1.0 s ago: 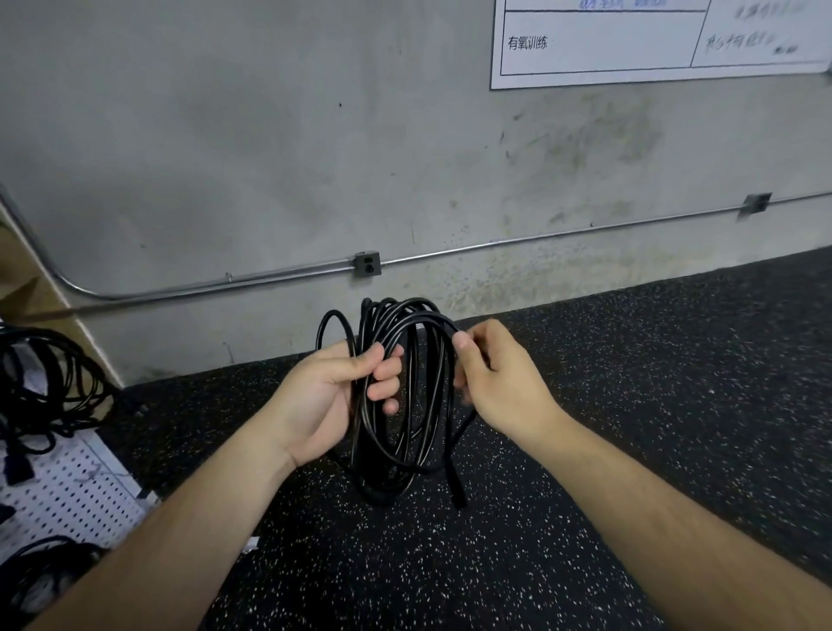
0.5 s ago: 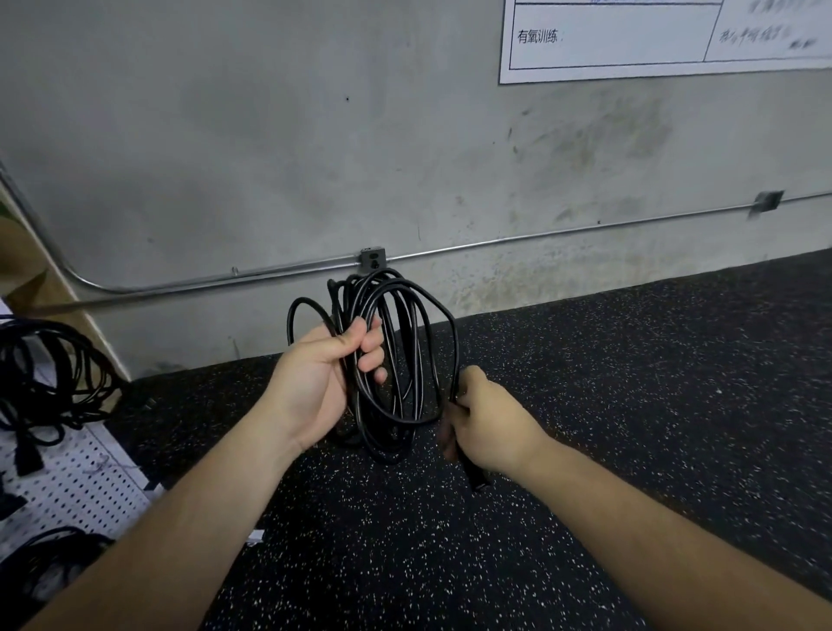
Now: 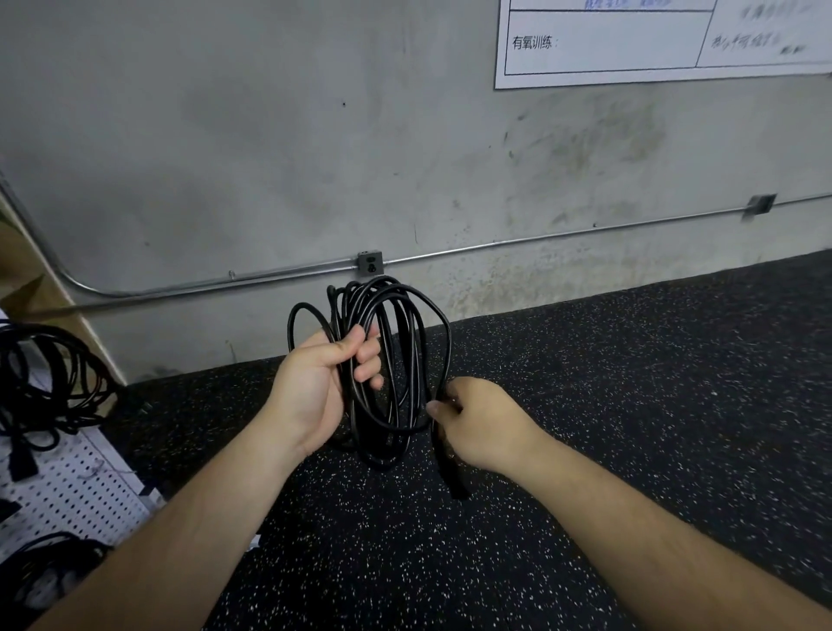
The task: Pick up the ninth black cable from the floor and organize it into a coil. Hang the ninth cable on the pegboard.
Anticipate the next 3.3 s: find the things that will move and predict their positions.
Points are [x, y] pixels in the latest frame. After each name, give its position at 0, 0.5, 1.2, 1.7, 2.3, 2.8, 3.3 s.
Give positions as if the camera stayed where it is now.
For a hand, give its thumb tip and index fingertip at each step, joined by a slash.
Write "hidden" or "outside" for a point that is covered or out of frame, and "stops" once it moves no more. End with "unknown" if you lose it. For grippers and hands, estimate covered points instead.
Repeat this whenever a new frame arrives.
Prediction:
coiled black power cable: [382, 370] [404, 446] [374, 395] [356, 419] [267, 445] [206, 522] [165, 485]
left hand: [369, 334]/[379, 332] [422, 424]/[408, 412] [364, 343]/[365, 350] [326, 367]/[343, 345] [222, 402]/[232, 405] [159, 486]/[174, 486] [121, 461]/[114, 455]
right hand: [424, 399]/[441, 414] [421, 425]/[397, 352] [357, 343]/[364, 355] [357, 406]/[363, 404] [260, 405]/[274, 410] [172, 446]/[157, 467] [151, 452]/[151, 445]

